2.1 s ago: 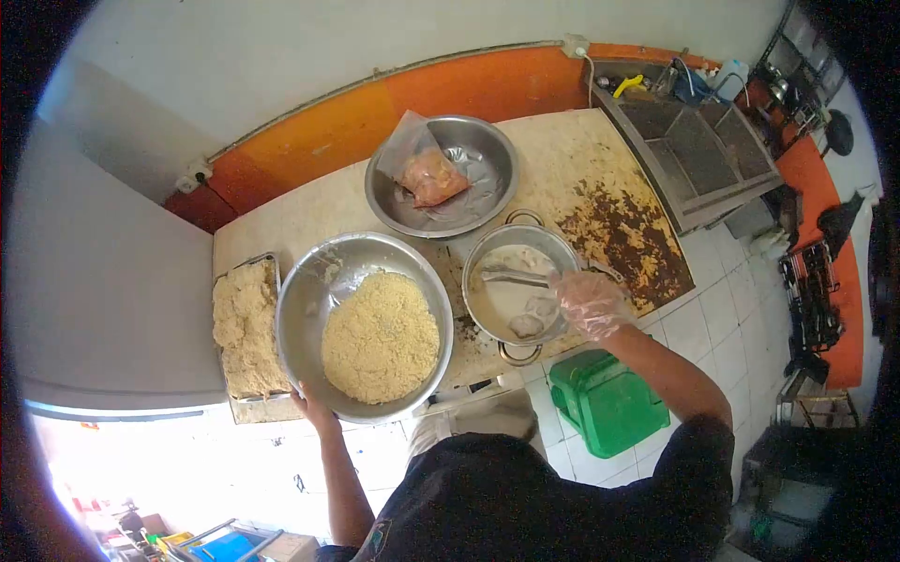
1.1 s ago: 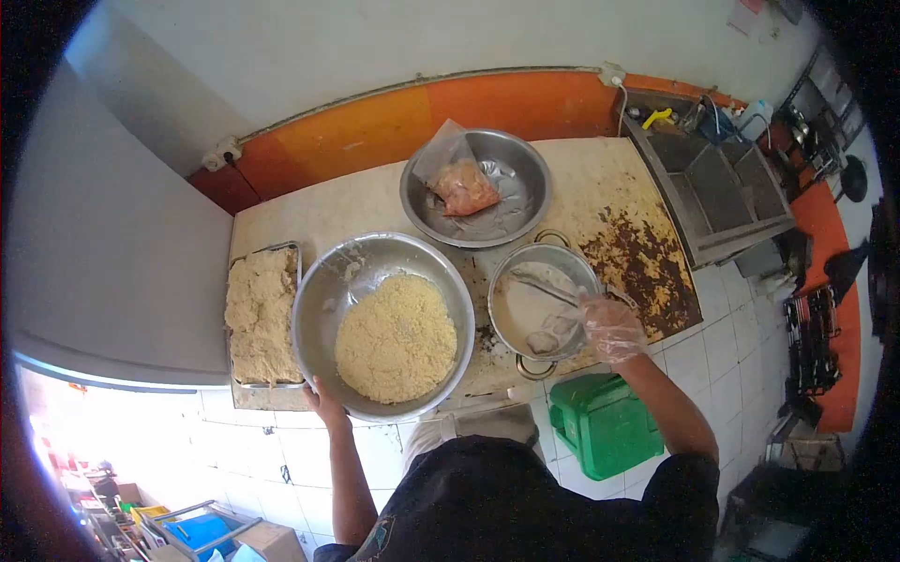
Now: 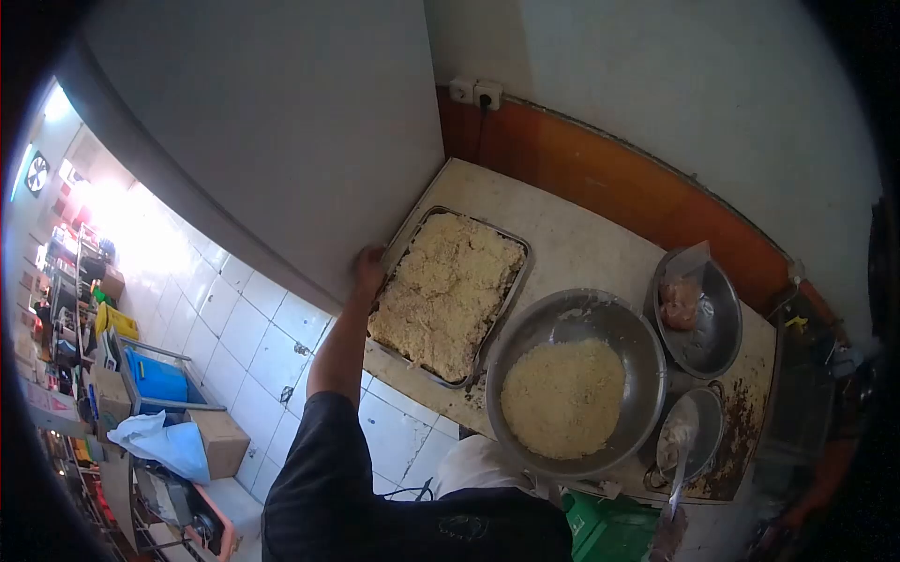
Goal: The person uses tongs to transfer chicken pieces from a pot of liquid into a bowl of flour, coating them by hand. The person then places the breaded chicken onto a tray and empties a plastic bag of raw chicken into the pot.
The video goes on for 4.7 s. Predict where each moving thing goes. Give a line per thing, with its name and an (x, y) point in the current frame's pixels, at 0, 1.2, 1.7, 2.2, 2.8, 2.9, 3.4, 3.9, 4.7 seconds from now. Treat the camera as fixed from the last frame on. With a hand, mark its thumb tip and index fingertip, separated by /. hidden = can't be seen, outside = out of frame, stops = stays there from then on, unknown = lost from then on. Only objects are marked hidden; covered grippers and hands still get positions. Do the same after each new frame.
metal tongs: (679, 473) (705, 475) (716, 477) (700, 481) (689, 464) (680, 465) (673, 458) stops
long chicken piece: (679, 433) (696, 433) (709, 428) (692, 432) (541, 409) (541, 409) (541, 409) hidden hidden
left hand: (375, 266)/(379, 256) (503, 357)/(499, 338) (499, 354)/(500, 340) (497, 351)/(498, 339) (493, 362)/(494, 365) (494, 362)/(495, 365) (494, 369)/(495, 378) stops
right hand: (667, 511)/(675, 499) (677, 511)/(681, 506) (684, 509)/(684, 507) (679, 529)/(683, 522) (676, 519)/(677, 508) (691, 511)/(691, 500) (599, 407)/(600, 396) (583, 378)/(588, 365) (515, 415)/(520, 383)

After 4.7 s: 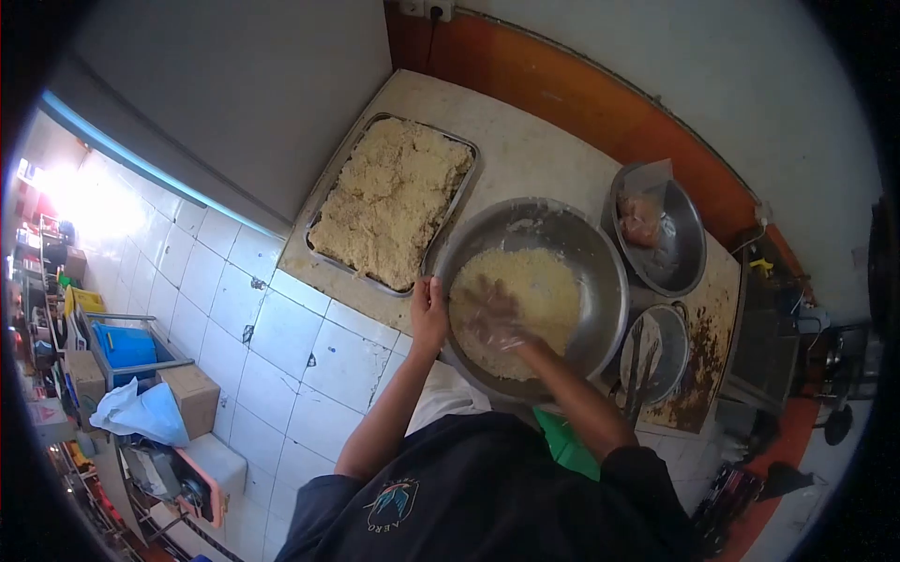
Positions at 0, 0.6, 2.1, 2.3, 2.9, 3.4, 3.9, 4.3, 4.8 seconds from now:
long chicken piece: hidden (522, 298) hidden hidden hidden (527, 291) (541, 296) (521, 267) (423, 176)
left hand: (437, 278)/(440, 286) (439, 279)/(443, 287) (439, 281)/(441, 287) (440, 281)/(442, 286) (442, 281)/(444, 286) (439, 280)/(441, 283) (441, 277)/(442, 280) (414, 295)/(426, 298) (360, 343)/(370, 343)
right hand: (467, 326)/(472, 290) (517, 316)/(517, 290) (511, 294)/(504, 285) (481, 293)/(474, 281) (495, 307)/(524, 276) (521, 310)/(538, 295) (568, 285)/(559, 280) (528, 257)/(553, 242) (408, 197)/(436, 187)

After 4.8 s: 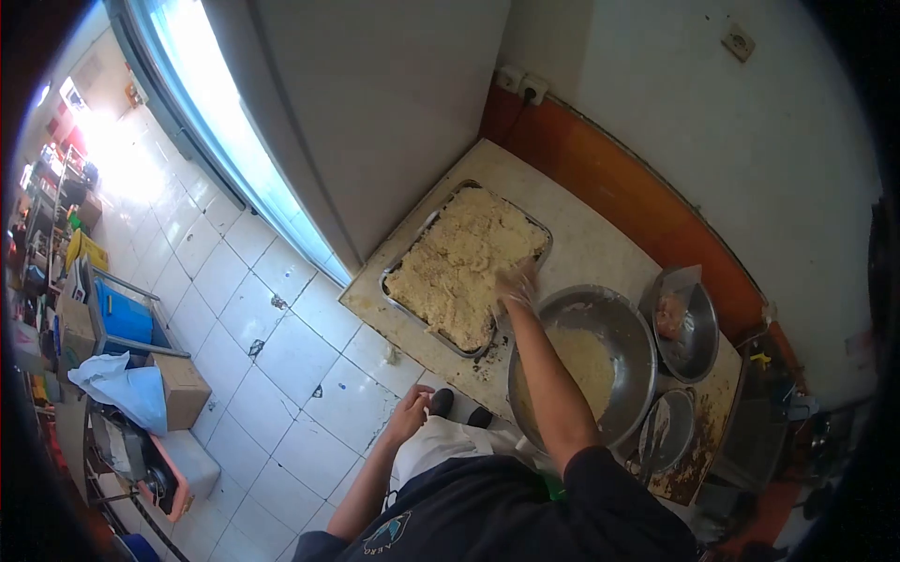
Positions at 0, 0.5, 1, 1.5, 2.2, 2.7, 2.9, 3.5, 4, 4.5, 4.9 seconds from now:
metal tongs: (654, 443) (654, 443) (669, 438) (675, 458) (683, 438) (683, 443) (683, 449) (677, 465) (698, 474) (685, 468) (651, 432)
rounded chicken piece: hidden hidden hidden hidden hidden (679, 411) (684, 413) (683, 428) (703, 426) stops
left hand: (427, 393)/(434, 394) (425, 390)/(432, 389) (510, 352)/(507, 347) (507, 351)/(497, 336) (505, 349)/(496, 333) (512, 352)/(508, 341) (511, 353)/(508, 344) (500, 338)/(499, 328) (498, 343)/(491, 325) (520, 336)/(525, 330) (522, 336)/(523, 331)
right hand: (495, 269)/(517, 264) (522, 257)/(544, 239) (663, 454)/(686, 441) (675, 491)/(683, 486) (693, 472)/(698, 461) (684, 473)/(681, 463) (676, 476)/(672, 477) (662, 495)/(659, 496) (668, 508)/(672, 501) (673, 492)/(673, 492) (643, 462)/(643, 459)

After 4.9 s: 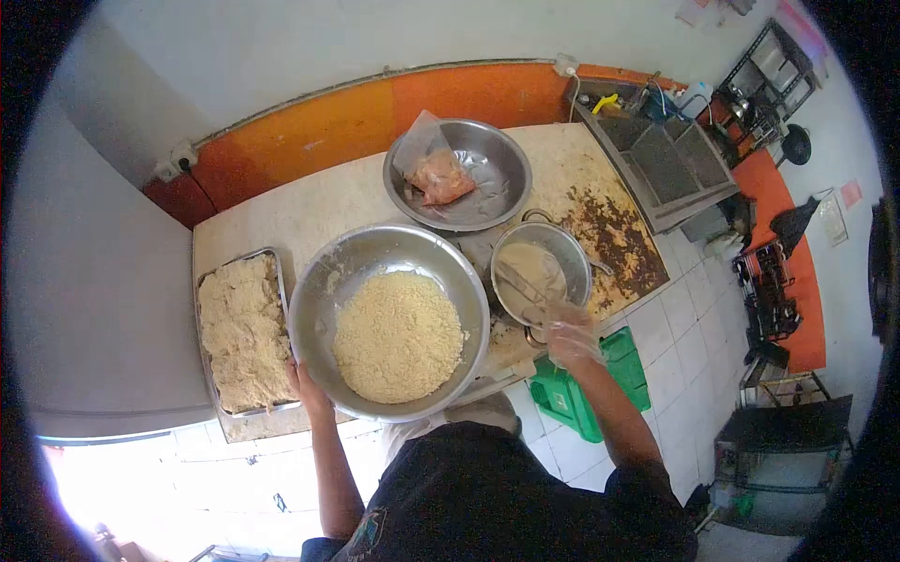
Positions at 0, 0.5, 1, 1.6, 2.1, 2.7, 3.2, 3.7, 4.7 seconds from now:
metal tongs: (527, 291) (571, 284) (527, 282) (569, 289) (571, 302) (584, 310) (590, 298) (518, 357) (518, 302)
rounded chicken piece: (547, 249) (545, 237) (540, 240) (534, 244) (547, 259) (551, 264) (553, 248) (441, 310) (380, 361)
left hand: (300, 360)/(302, 353) (302, 363)/(301, 351) (301, 363)/(301, 354) (302, 367)/(302, 357) (305, 367)/(303, 359) (301, 369)/(302, 362) (304, 370)/(306, 362) (303, 372)/(302, 366) (304, 371)/(310, 374)
right hand: (550, 321)/(548, 318) (580, 321)/(583, 315) (538, 325)/(541, 320) (577, 332)/(576, 323) (576, 344)/(578, 342) (588, 349)/(590, 347) (593, 343)/(596, 335) (532, 403)/(537, 400) (419, 294)/(419, 296)

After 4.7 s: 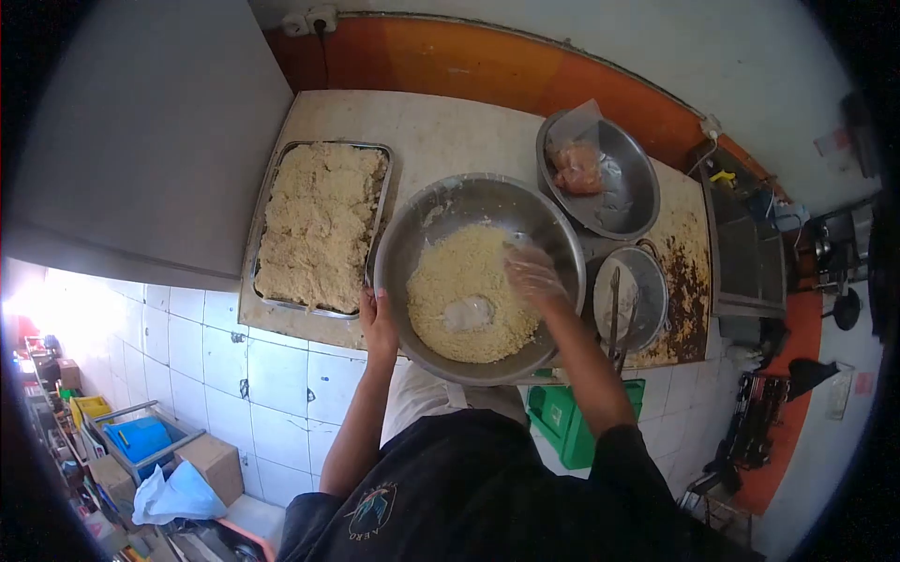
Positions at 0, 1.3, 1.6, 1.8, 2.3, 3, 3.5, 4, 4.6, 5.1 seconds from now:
left hand: (381, 290)/(385, 295) (380, 289)/(384, 295) (405, 303)/(395, 292) (394, 290)/(386, 285) (398, 303)/(393, 295) (382, 303)/(386, 306) stops
right hand: (521, 264)/(518, 266) (444, 297)/(439, 287) (443, 312)/(442, 278) unknown

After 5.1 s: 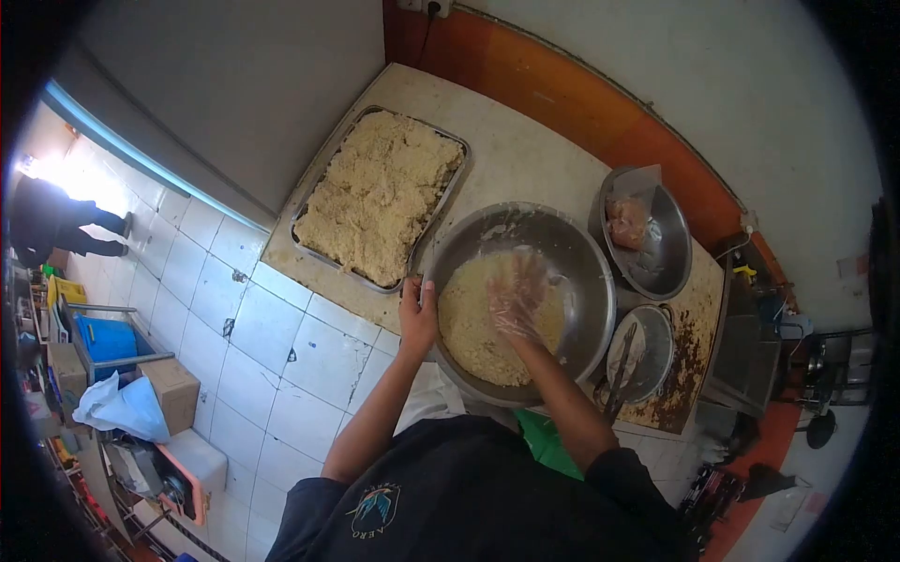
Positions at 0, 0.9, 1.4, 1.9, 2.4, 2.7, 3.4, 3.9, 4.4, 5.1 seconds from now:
metal tongs: (622, 372) (622, 372) (622, 372) (622, 372) (622, 372) (622, 372) (622, 372) (656, 405) (648, 377) (639, 370)
rounded chicken piece: hidden (520, 300) (544, 288) (425, 231) (375, 202) (351, 196) hidden hidden hidden hidden
battered chicken piece: hidden hidden hidden hidden hidden hidden hidden (641, 384) (648, 373) (642, 351)
left hand: (430, 283)/(429, 288) (430, 284)/(428, 286) (417, 280)/(421, 284) (334, 294)/(347, 296) (312, 335)/(319, 328) (310, 329)/(316, 320) (432, 283)/(428, 275) (433, 288)/(428, 277) (418, 288)/(417, 278) (434, 293)/(431, 283)
right hand: (486, 287)/(515, 259) (529, 301)/(534, 285) (545, 296)/(558, 283) (425, 230)/(447, 207) (355, 210)/(374, 204) (327, 205)/(341, 187) (640, 389)/(659, 384) (684, 428)/(683, 422) (680, 412)/(678, 411) (666, 413)/(668, 408)

